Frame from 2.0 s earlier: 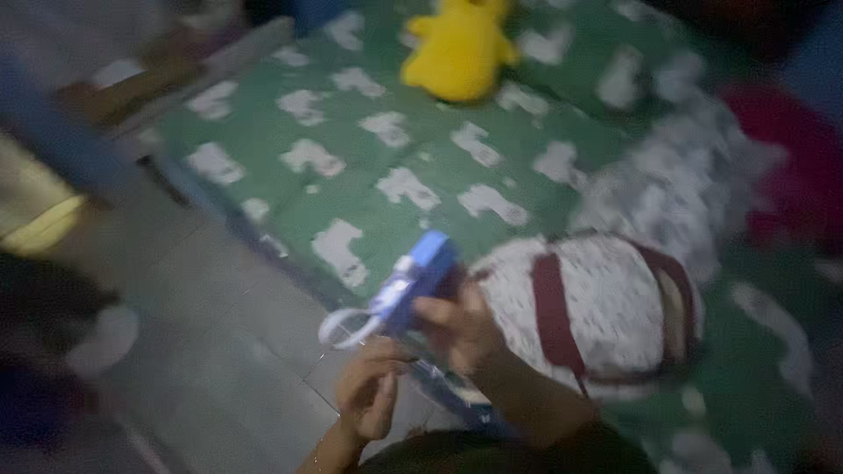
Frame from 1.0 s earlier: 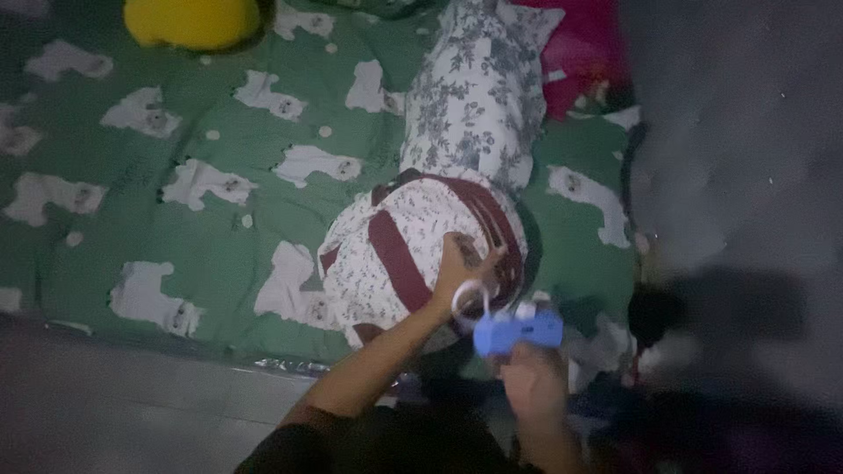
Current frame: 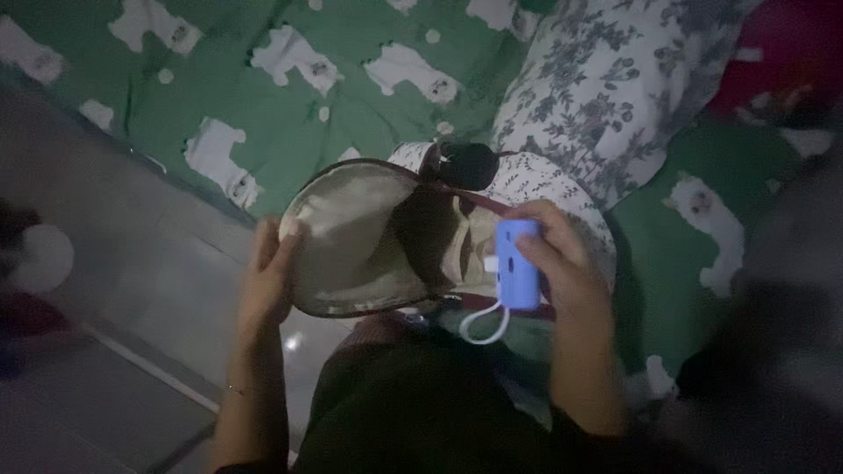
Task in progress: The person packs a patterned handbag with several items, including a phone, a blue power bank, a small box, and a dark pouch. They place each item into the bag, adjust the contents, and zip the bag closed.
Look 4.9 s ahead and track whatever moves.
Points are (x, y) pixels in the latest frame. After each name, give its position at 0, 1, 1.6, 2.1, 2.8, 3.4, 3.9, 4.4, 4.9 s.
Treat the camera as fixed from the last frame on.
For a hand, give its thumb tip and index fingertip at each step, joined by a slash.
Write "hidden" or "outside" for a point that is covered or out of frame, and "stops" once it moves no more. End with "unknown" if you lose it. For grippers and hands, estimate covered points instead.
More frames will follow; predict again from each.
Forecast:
white patterned backpack with maroon trim: (441, 234) (426, 244) (430, 247) (430, 246) (431, 245) (413, 233) (464, 251) (459, 253) (455, 256)
blue power bank with white loop: (518, 263) (453, 266) (474, 264) (475, 266) (453, 261) stops
left hand: (292, 233)/(297, 226) (275, 258)/(286, 251) (294, 261)/(304, 255) (292, 253)/(302, 237) (300, 244)/(300, 231) (265, 198)/(261, 171) (387, 227)/(389, 197) (376, 246)/(378, 215) (365, 253)/(369, 227)
right hand: (519, 237)/(510, 215) (461, 283)/(455, 264) (479, 260)/(475, 244) (451, 211)/(443, 193) (513, 256)/(498, 235) (527, 271)/(526, 216) (522, 235)/(535, 199) (456, 268)/(465, 266) (463, 273)/(465, 275)

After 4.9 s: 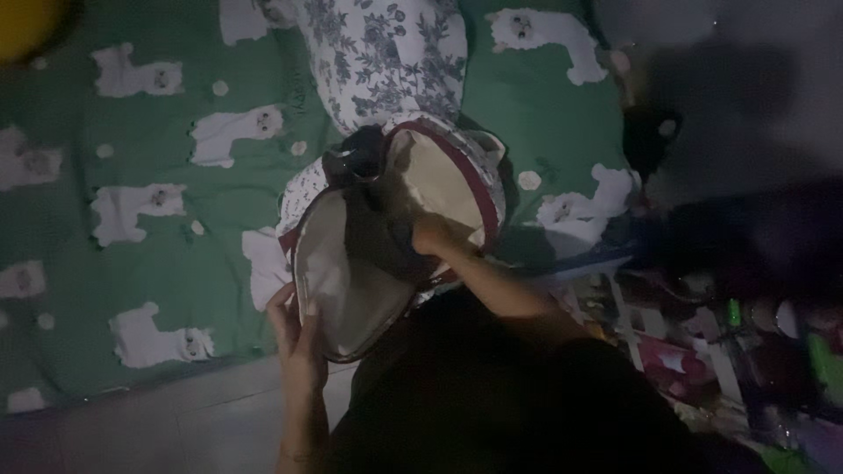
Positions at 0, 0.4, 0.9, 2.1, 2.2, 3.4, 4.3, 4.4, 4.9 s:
white patterned backpack with maroon trim: (389, 237) (382, 231) (364, 227) (404, 223) (404, 207) (395, 225) stops
left hand: (311, 304)/(297, 282) (318, 293)/(302, 269) (311, 257)/(282, 224) (435, 256)/(421, 229) (454, 254)/(438, 229) (596, 243)/(585, 219) (567, 259)/(571, 245) (570, 258)/(574, 244) (677, 351)/(680, 283)
right hand: (420, 238)/(424, 238) (407, 255)/(408, 252) (376, 298)/(371, 286) (500, 258)/(513, 218) (536, 282)/(548, 238) outside outside outside (736, 343)/(732, 297)

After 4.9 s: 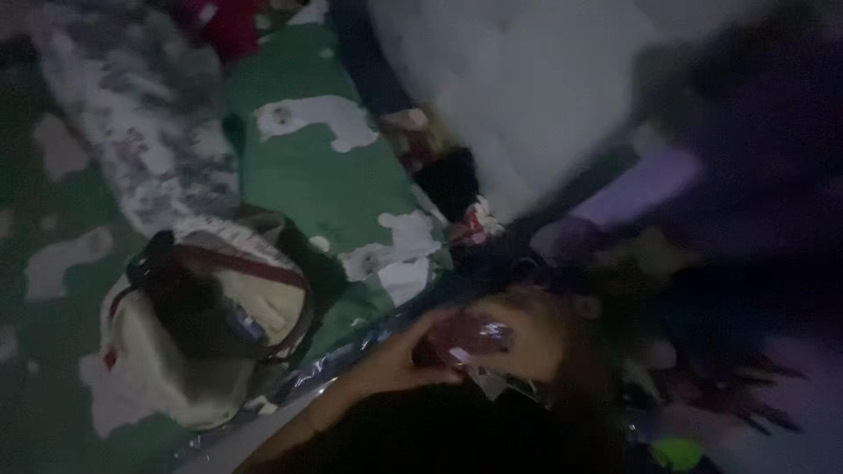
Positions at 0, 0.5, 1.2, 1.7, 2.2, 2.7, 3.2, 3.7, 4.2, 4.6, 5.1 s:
small shiny pink container: (468, 340) (349, 345) (406, 378) hidden hidden hidden hidden hidden hidden hidden hidden
red and white cream box: (472, 225) (472, 225) (472, 225) (472, 225) (472, 225) (472, 225) (478, 213) (482, 214) (478, 216) (305, 277) (124, 335)
left hand: (451, 377)/(452, 308) (368, 364)/(333, 329) (394, 411)/(385, 356) (315, 329)/(305, 307) (337, 313)/(340, 305) (359, 299)/(361, 287) (345, 303)/(344, 294) (322, 318)/(326, 306) (316, 344)/(316, 320) (322, 341)/(281, 277) (177, 377)/(89, 362)
right hand: (471, 360)/(470, 314) (349, 364)/(324, 314) (404, 406)/(396, 338) (621, 307)/(639, 296) (604, 292)/(623, 269) (564, 271)/(584, 251) (478, 219)/(490, 215) (483, 213)/(494, 208) (494, 199)/(507, 189) (320, 232)/(320, 202) (151, 338)/(124, 297)

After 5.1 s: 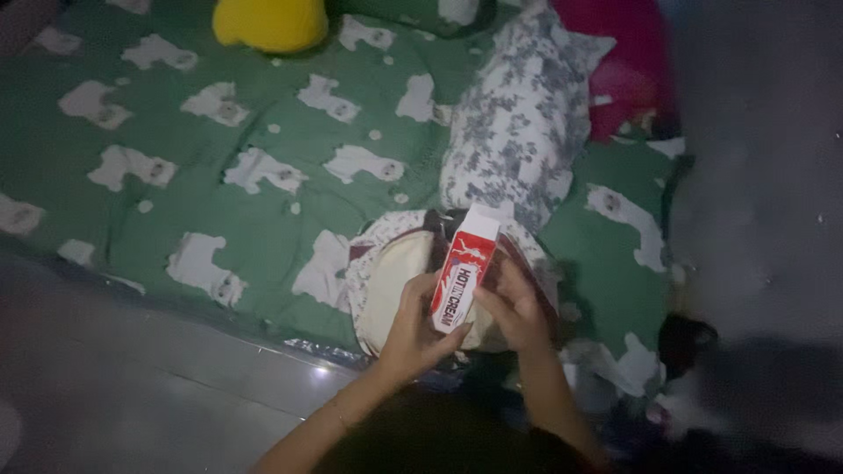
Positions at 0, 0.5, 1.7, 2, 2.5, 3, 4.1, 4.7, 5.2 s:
white patterned backpack with maroon trim: (421, 279) (421, 279) (421, 279) (443, 283) (426, 283) (414, 289) (383, 263) (363, 261) (391, 222)
red and white cream box: (464, 273) (483, 272) (492, 261) (499, 263) (422, 274) hidden hidden hidden hidden
left hand: (465, 329)/(438, 272) (477, 333)/(463, 297) (474, 322)/(446, 280) (420, 305)/(395, 273) (348, 267)/(343, 265) (365, 283)/(354, 276) (276, 278)/(274, 266) (414, 303)/(415, 288) (392, 335)/(395, 269)
right hand: (480, 291)/(482, 249) (504, 289)/(496, 249) (492, 284)/(501, 239) (503, 281)/(504, 247) (412, 286)/(447, 253) (427, 300)/(439, 265) (473, 190)/(473, 191) (426, 240)/(415, 241) (435, 149)/(447, 145)

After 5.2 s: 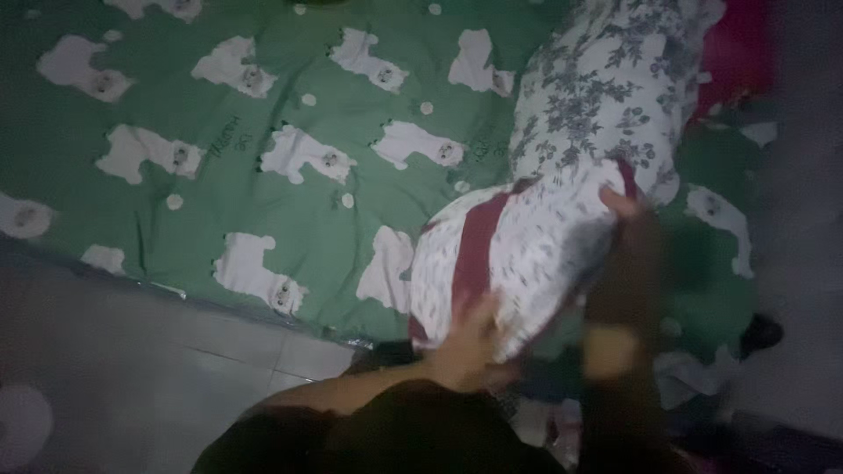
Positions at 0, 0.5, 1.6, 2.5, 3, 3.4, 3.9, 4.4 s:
white patterned backpack with maroon trim: (514, 261) (414, 219) (318, 200) (237, 229) (216, 255) (234, 254) (241, 271) (269, 253)
black smartphone: hidden hidden hidden hidden hidden (518, 285) (518, 285) (553, 286)
left hand: (507, 378)/(517, 313) (335, 272)/(323, 245) (249, 191)/(253, 190) (213, 258)/(227, 206) (212, 255)/(218, 248) (233, 338)/(203, 324) (147, 298)/(125, 312) unknown
right hand: (594, 192)/(588, 175) (487, 118)/(480, 113) (351, 156)/(368, 130) (298, 209)/(279, 185) (263, 257)/(256, 232) (258, 316)/(240, 287) (324, 270)/(320, 221) (514, 281)/(546, 279)

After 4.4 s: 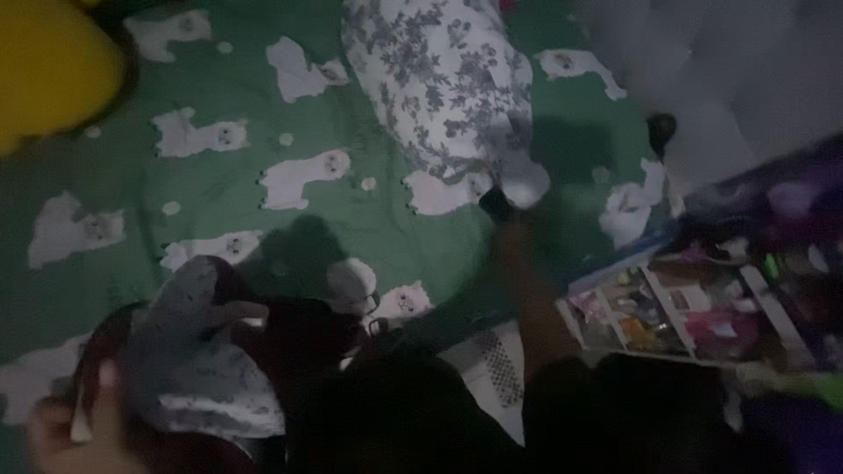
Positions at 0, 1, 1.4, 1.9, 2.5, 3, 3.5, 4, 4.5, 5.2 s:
white patterned backpack with maroon trim: (247, 372) (269, 303) (290, 302) (283, 319) (273, 330) (274, 329) (276, 328) (281, 324) (223, 372) (243, 311)
black smartphone: (498, 205) (394, 213) (348, 222) (237, 306) (194, 383) (263, 349) (260, 354) (233, 361) hidden hidden
right hand: (466, 224)/(489, 203) (417, 226)/(445, 206) (412, 202)/(397, 195) (344, 244)/(332, 230) (325, 259)/(300, 268) (295, 306)/(304, 292) (316, 300)/(311, 286) (410, 266)/(406, 239) (238, 290)/(207, 243) (193, 192)/(168, 152)

